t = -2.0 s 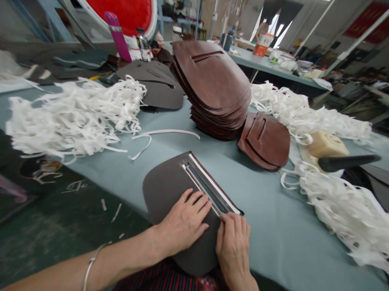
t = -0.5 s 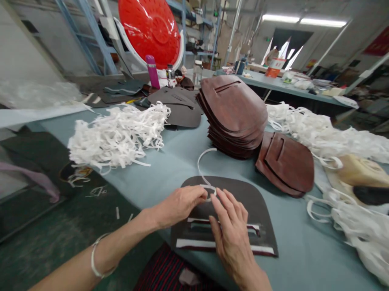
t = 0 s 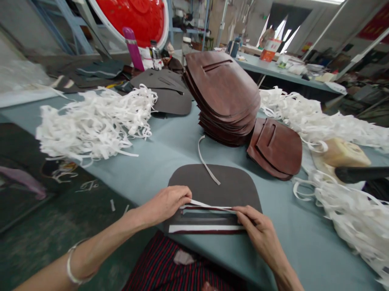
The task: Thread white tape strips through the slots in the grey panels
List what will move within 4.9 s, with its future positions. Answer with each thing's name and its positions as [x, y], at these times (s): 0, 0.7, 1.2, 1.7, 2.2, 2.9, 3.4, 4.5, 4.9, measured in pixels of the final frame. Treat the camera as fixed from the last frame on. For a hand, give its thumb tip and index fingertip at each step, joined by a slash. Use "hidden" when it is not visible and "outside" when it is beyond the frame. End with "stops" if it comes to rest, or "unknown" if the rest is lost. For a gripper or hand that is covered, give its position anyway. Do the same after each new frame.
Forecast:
grey slotted leather panel: [214, 196] [214, 196] [214, 196] [214, 196] [214, 196] [203, 181] [197, 179] [189, 189] [192, 189]
white tape strip: [210, 206] [197, 208] [198, 207] [198, 206] [200, 206] [196, 199] [195, 193] [180, 187] [197, 201]
left hand: [190, 196]/[190, 203] [169, 193]/[166, 198] [164, 191]/[165, 195] [165, 192]/[164, 195] [162, 204]/[174, 196] [176, 205]/[184, 190] [174, 193]/[176, 182] stops
right hand: [239, 212]/[231, 209] [225, 217]/[226, 222] [226, 220]/[229, 228] [227, 219]/[230, 227] [233, 218]/[233, 226] [221, 213]/[215, 204] [217, 197]/[215, 202] [189, 197]/[183, 193] [224, 222]/[215, 212]

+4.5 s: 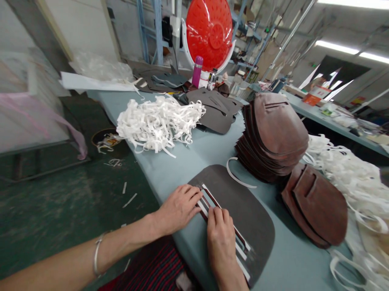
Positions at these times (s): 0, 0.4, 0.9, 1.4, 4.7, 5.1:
grey slotted leather panel: [231, 217] [231, 216] [236, 215] [240, 217] hidden hidden
white tape strip: [206, 204] [220, 227] [208, 206] [222, 227] hidden hidden
curved white tape strip: [234, 176] [234, 176] [234, 176] [234, 176] hidden [251, 189]
right hand: [214, 219]/[208, 212] [245, 266]/[236, 250] [216, 224]/[213, 215] [250, 275]/[240, 259] unknown

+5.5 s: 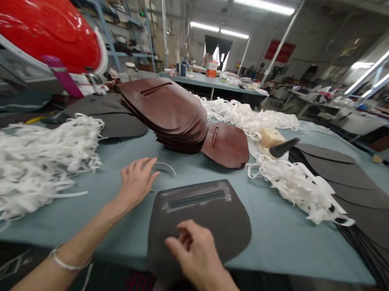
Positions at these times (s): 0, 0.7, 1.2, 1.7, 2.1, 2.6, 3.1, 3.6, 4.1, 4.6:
grey slotted leather panel: [199, 220] [192, 236] [188, 252] [196, 235] [194, 237] [186, 245] stops
curved white tape strip: [165, 164] [151, 165] [151, 165] [151, 165] [154, 163] [197, 210] [193, 208] [195, 201] [191, 201] [191, 201]
left hand: [156, 172]/[155, 162] [168, 204]/[173, 199] [155, 222]/[161, 226] [160, 211]/[164, 200] [140, 172]/[135, 169] [189, 209]/[191, 203] [165, 201]/[165, 207] [158, 196]/[158, 201] [159, 196]/[156, 201] [160, 194]/[156, 195]
right hand: [173, 237]/[179, 230] [235, 205]/[230, 197] [239, 217]/[235, 210] [225, 211]/[226, 204] [225, 206]/[230, 195] [195, 214]/[185, 217] [218, 207]/[223, 217] [224, 202]/[226, 209] [227, 202]/[228, 208] [228, 203]/[229, 206]

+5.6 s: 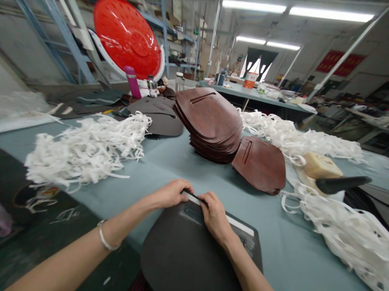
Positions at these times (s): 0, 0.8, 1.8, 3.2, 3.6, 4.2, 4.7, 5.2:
grey slotted leather panel: [198, 247] [204, 269] hidden [199, 264] stops
curved white tape strip: [230, 220] [217, 214] [212, 212] stops
white tape strip: hidden hidden hidden [195, 208] [196, 226] [212, 252] [228, 251] [223, 249]
bent white tape strip: hidden hidden hidden [202, 188] [203, 217] [208, 229] [150, 169] [150, 169]
left hand: [187, 197]/[194, 195] [185, 209]/[194, 200] [142, 163]/[145, 165] [174, 168]/[175, 169] [201, 214]/[200, 217] [208, 223]/[198, 231] [191, 189]/[197, 182] [215, 243]/[208, 246]
right hand: [203, 203]/[197, 200] [248, 240]/[236, 226] unknown

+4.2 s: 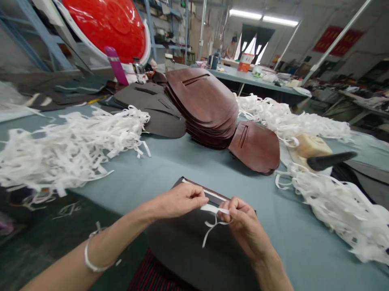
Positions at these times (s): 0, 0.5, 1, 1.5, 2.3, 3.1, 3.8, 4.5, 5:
white tape strip: [214, 224] [228, 222] [223, 222] [214, 217] [206, 223] [202, 227] [213, 214] [213, 211] [214, 211]
bent white tape strip: [208, 208] [146, 157] stops
left hand: [209, 201]/[200, 208] [190, 172]/[195, 165] [216, 217]/[209, 221] [194, 206]/[188, 213] [185, 188]/[180, 194] [191, 189]/[193, 188] [188, 200]/[185, 203] [182, 196]/[182, 199] [185, 199]/[189, 198]
right hand: [233, 209]/[236, 218] [240, 201]/[243, 211] [234, 221]/[233, 230] [238, 225]/[238, 233] [236, 231]/[234, 232] [231, 230]/[228, 234] [241, 225]/[240, 233] [242, 224]/[244, 233] [247, 226]/[245, 234]

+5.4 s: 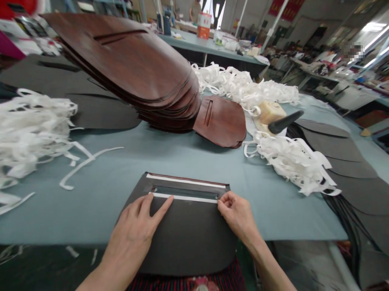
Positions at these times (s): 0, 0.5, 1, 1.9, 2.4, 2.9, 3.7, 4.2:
grey slotted leather panel: [181, 225] [181, 225] [180, 223] [173, 209] [172, 213] [171, 217] [182, 197] [186, 193]
white tape strip: [185, 198] [179, 197] [168, 199] [189, 199] [162, 186] [176, 193] [189, 197] [189, 197]
left hand: [144, 216]/[169, 197] [171, 213]/[187, 195] [145, 191]/[137, 173] [140, 185]/[141, 178] [143, 187]/[155, 176] [145, 187]/[157, 178] [166, 212]/[168, 186] [77, 173]/[78, 172]
right hand: [222, 202]/[221, 207] [203, 207]/[194, 202] [186, 198]/[181, 195] [161, 177]/[156, 178] [183, 199]/[174, 192] [205, 220]/[196, 208] [194, 230]/[186, 227] [177, 215]/[175, 203]

